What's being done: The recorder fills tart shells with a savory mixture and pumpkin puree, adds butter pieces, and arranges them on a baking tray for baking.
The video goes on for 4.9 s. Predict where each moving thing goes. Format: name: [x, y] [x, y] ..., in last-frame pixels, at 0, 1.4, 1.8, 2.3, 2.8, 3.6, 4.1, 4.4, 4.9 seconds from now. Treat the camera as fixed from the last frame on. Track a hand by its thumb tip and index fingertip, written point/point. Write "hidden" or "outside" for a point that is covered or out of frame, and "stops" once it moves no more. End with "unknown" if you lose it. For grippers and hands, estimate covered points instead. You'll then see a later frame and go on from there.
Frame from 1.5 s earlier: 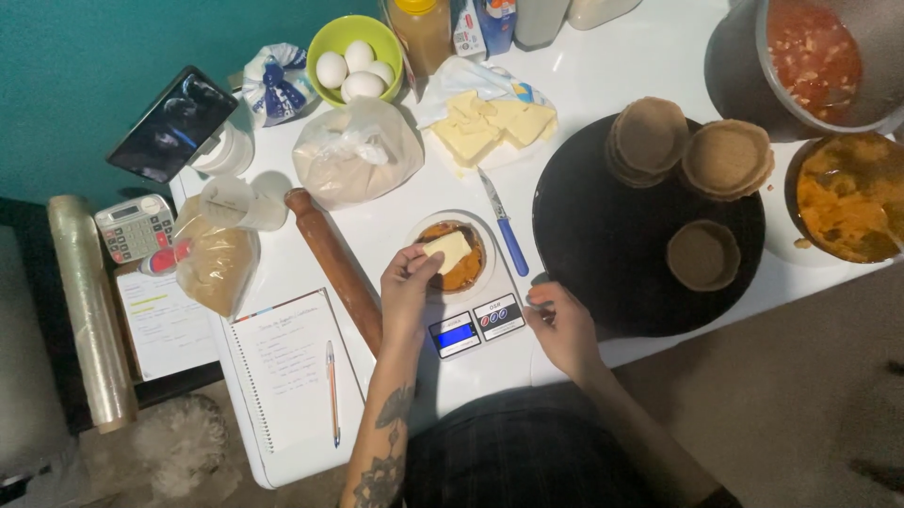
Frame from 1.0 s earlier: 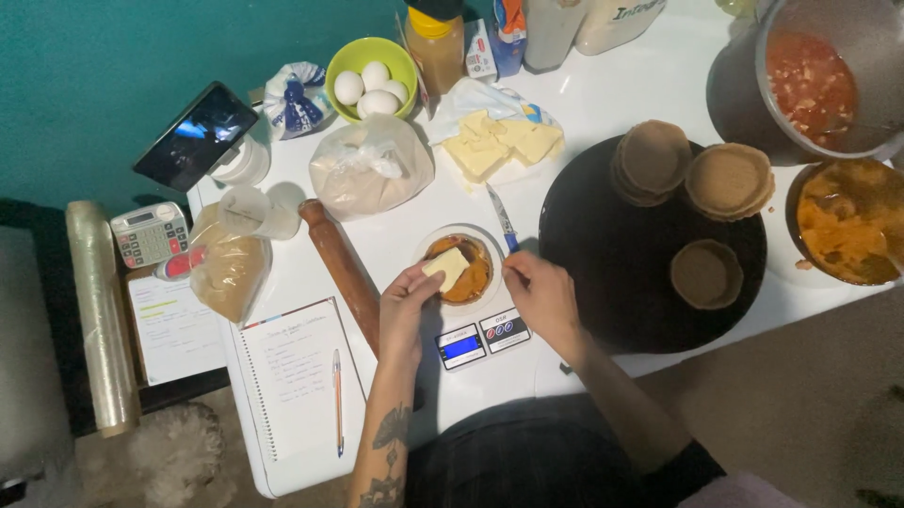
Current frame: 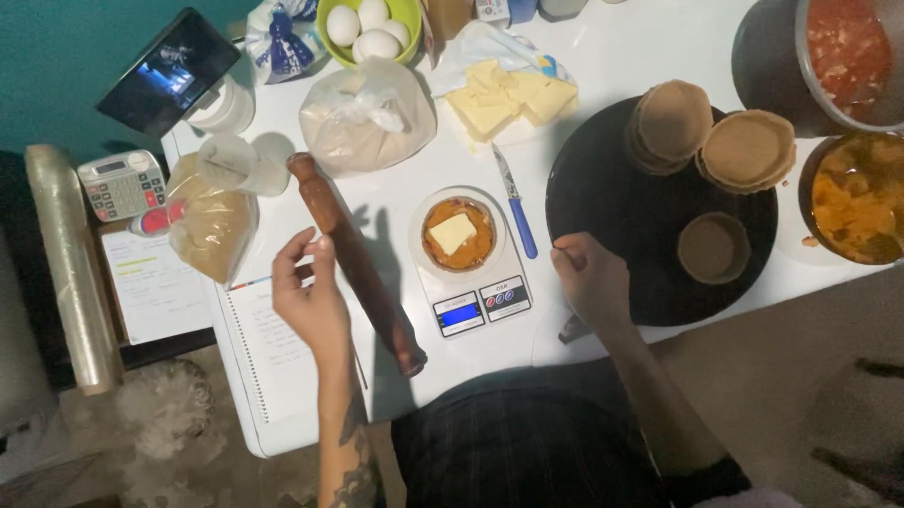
square butter slice: [452, 233] [463, 249] [546, 255] [822, 257] outside outside outside stops
pumpkin-filled tart: [458, 234] [470, 251] [552, 258] [821, 260] outside outside outside outside outside
left hand: [325, 240]/[314, 234] [383, 237]/[426, 210] [477, 247]/[512, 216] [833, 229]/[816, 210] outside outside outside outside outside
right hand: [553, 254]/[556, 247] [513, 231]/[504, 233] [614, 243]/[576, 237] [881, 266]/[841, 250] outside outside outside outside outside

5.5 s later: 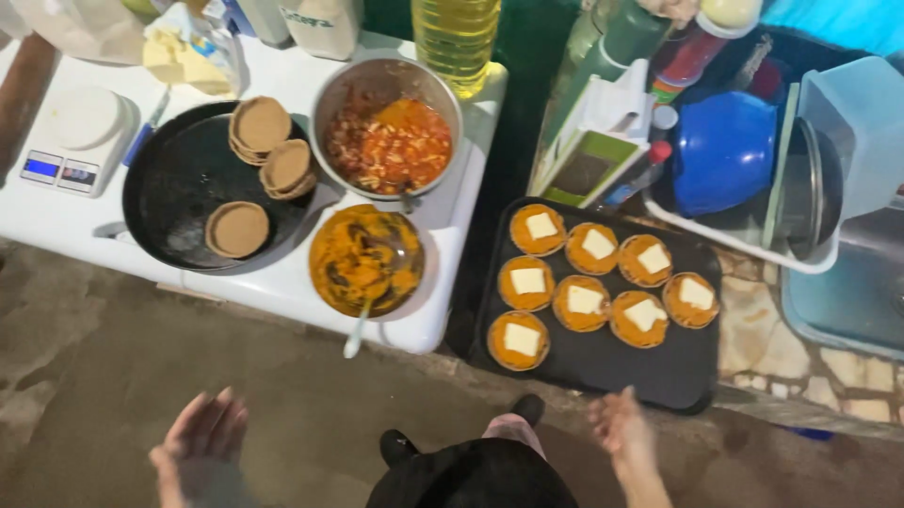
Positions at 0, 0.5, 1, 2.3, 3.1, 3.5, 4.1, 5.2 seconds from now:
empty brown tart shell: [287, 165] [287, 165] [287, 165] [233, 153] [241, 171] hidden hidden hidden
left hand: [150, 449]/[206, 402] outside/[4, 428] outside outside [244, 275]/[269, 253] [409, 476]/[438, 451] outside outside
right hand: [631, 390]/[608, 397] [461, 430]/[456, 438] [273, 265]/[289, 259] [217, 183]/[229, 163] [295, 414]/[320, 412] outside outside outside

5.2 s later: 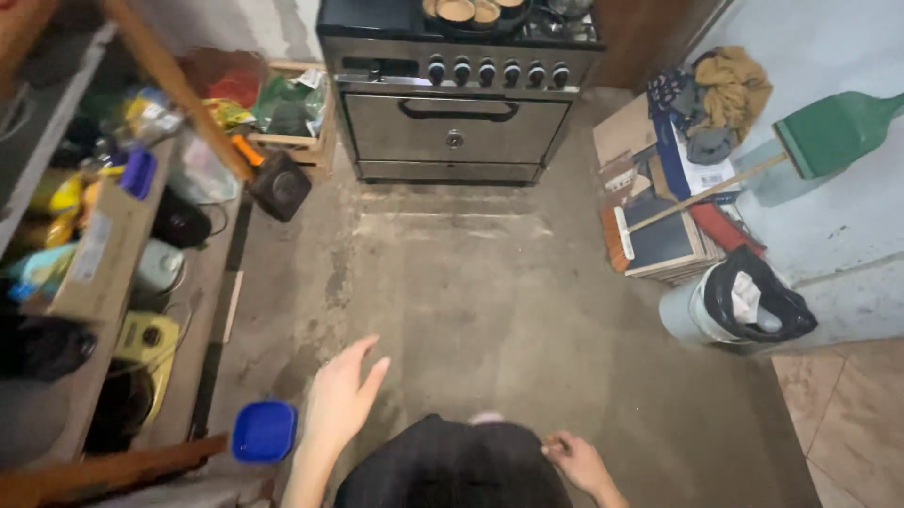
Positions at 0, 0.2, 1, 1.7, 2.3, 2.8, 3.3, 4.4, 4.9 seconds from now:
brown tart shell: hidden outside outside [597, 13] [574, 25] [557, 59] [560, 71] [500, 157] [492, 149]
tart shell in fluted tin: [455, 10] [455, 10] [455, 10] [455, 10] [455, 10] [455, 10] hidden [606, 97] [623, 90]
left hand: [383, 362]/[370, 339] [452, 256]/[445, 237] [508, 183]/[497, 176] [517, 175]/[509, 169] [528, 166]/[509, 153] [527, 173]/[505, 162] [526, 181]/[510, 151] [459, 163]/[476, 168] [449, 162]/[469, 165]
right hand: [545, 447]/[552, 439] [570, 425]/[571, 428] [559, 161]/[553, 163] [559, 161]/[557, 158] [565, 142]/[560, 145] [542, 166]/[543, 160] [553, 164]/[535, 186] [589, 185]/[592, 183] [633, 142]/[636, 148]

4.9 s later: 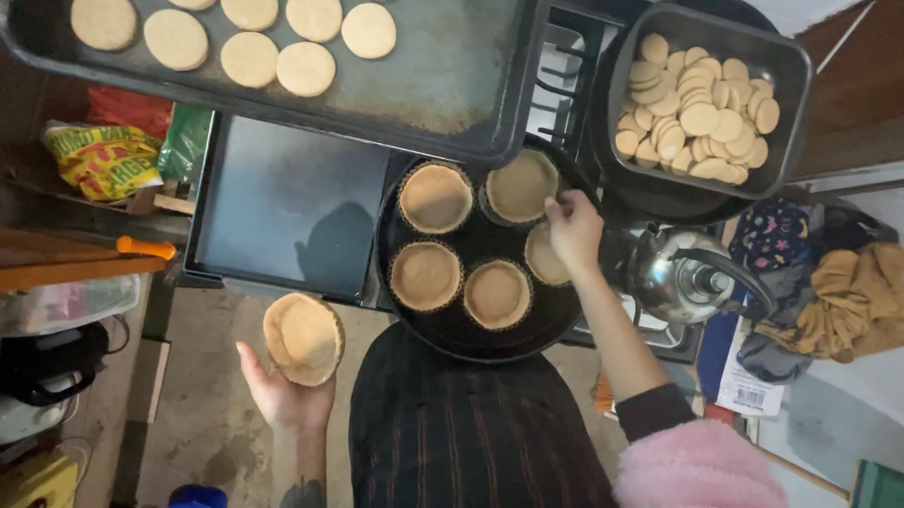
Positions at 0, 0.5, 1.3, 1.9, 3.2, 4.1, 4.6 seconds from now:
brown tart shell: [302, 339] [302, 348] [298, 354] [297, 354] [256, 427] outside outside
tart shell in fluted tin: [521, 185] [491, 181] [491, 181] [491, 181] [491, 181] [491, 181] hidden
tart shell in fluted tin: [425, 275] [425, 276] [407, 272] [407, 272] [364, 325] [264, 430] hidden
tart shell in fluted tin: [497, 294] [497, 294] [482, 283] [488, 280] [442, 309] [442, 309] hidden
left hand: [238, 349]/[288, 308] [242, 360]/[288, 316] [240, 368]/[281, 325] [241, 365]/[281, 323] [200, 454]/[241, 396] outside outside
right hand: [548, 199]/[553, 203] [438, 319]/[427, 301] [474, 322]/[477, 311] [475, 315]/[489, 306] [372, 356]/[354, 311] [296, 465]/[234, 420] outside

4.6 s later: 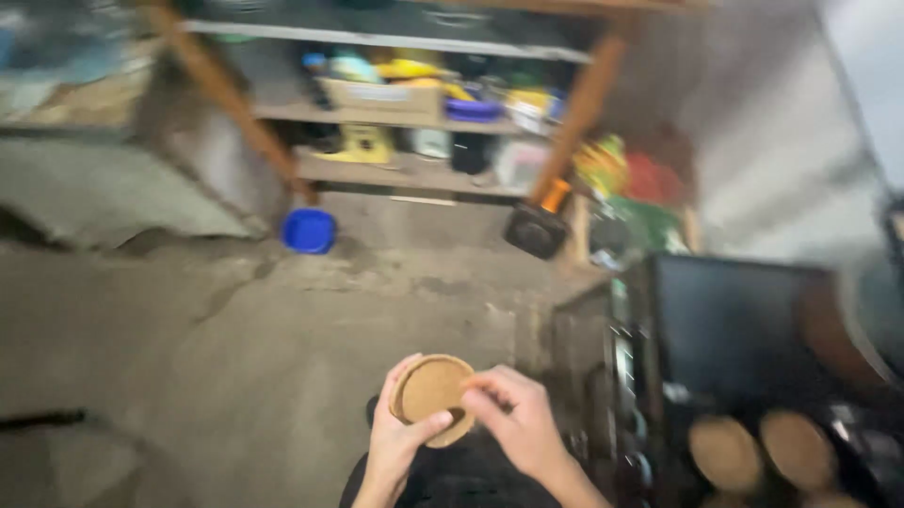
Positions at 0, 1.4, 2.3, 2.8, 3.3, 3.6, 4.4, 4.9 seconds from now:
brown tart shell: [434, 399] outside outside outside outside outside outside outside
left hand: [447, 415]/[420, 360] outside unknown
right hand: [480, 390]/[477, 385] outside outside outside outside outside outside outside

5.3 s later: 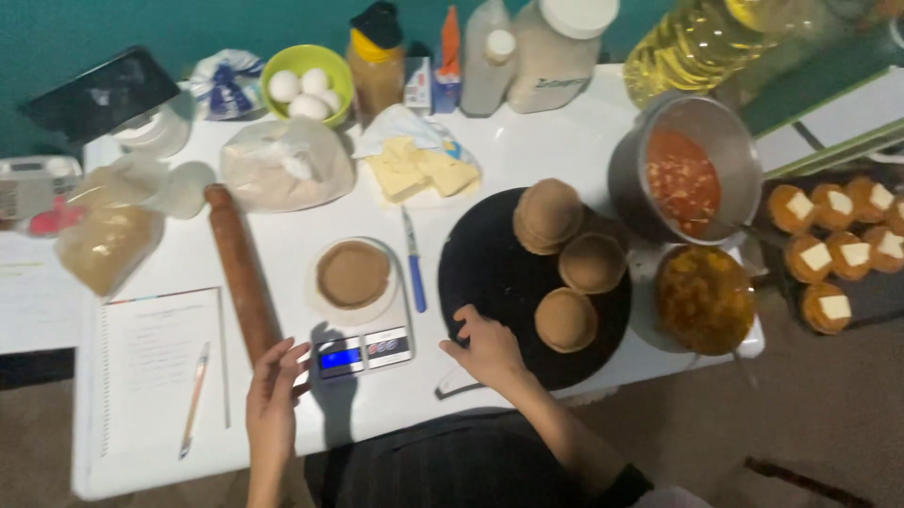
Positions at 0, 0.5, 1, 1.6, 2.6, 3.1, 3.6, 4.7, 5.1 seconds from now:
brown tart shell: [353, 274] [362, 259] [333, 274] [323, 287] [546, 196] [654, 177] [687, 169] [615, 166] [623, 162]
metal spoon: hidden [771, 214] [755, 171] [702, 205] [689, 205] [753, 165] [760, 159] [676, 195] [664, 216]
left hand: [288, 361]/[291, 341] [407, 276]/[366, 253] [389, 278]/[330, 257] [367, 272]/[307, 254] [599, 190]/[550, 163] [693, 191]/[658, 124] [727, 180]/[693, 115] [664, 179]/[625, 114] [673, 174]/[634, 112]
right hand: [446, 343]/[463, 316] [766, 224]/[800, 216] [777, 186]/[774, 178] [715, 206]/[707, 201] [706, 204]/[696, 199] [783, 168]/[771, 158] [803, 175]/[808, 152] [700, 201]/[690, 192] [690, 221]/[677, 220]

